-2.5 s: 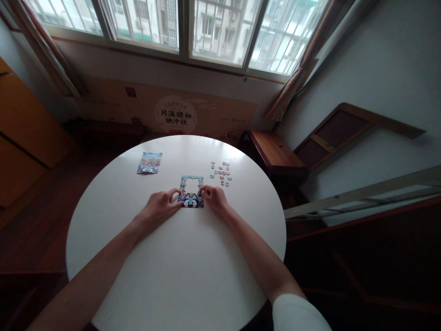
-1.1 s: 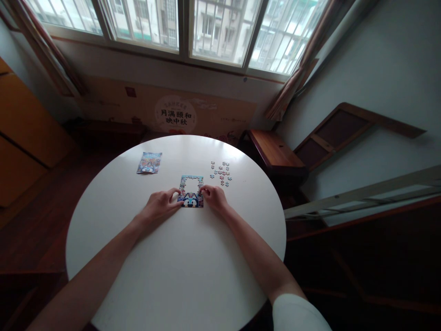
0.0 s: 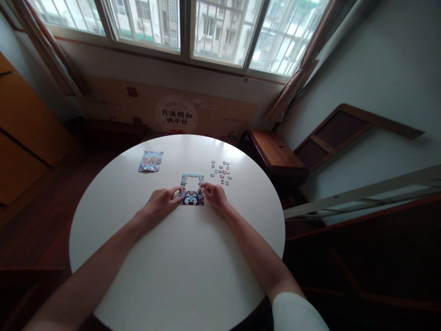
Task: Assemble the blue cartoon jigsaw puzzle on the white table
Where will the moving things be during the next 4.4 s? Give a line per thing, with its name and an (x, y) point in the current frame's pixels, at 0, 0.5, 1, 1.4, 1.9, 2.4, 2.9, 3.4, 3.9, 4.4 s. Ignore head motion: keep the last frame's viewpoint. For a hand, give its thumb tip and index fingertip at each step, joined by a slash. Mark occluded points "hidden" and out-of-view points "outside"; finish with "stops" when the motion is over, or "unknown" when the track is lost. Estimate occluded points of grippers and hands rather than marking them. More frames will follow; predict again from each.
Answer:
left hand: (183, 197)/(182, 190) (182, 193)/(182, 191) (182, 192)/(177, 198) (181, 192)/(173, 200) (179, 192)/(174, 198) (181, 186)/(181, 176) (181, 182)/(179, 171) (180, 184)/(179, 174) (177, 186)/(179, 178) (179, 186)/(179, 178)

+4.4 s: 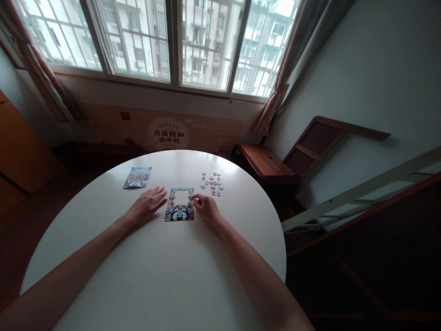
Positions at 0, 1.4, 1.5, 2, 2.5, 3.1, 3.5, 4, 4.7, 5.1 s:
left hand: (167, 201)/(168, 193) (172, 216)/(178, 192) (172, 216)/(178, 193) (172, 215)/(177, 194) (172, 211)/(175, 193) (172, 210)/(176, 194) unknown
right hand: (195, 201)/(190, 200) (215, 179)/(211, 176) (224, 174)/(220, 171) (226, 176)/(223, 173) (228, 181)/(225, 177) (225, 181)/(223, 179) stops

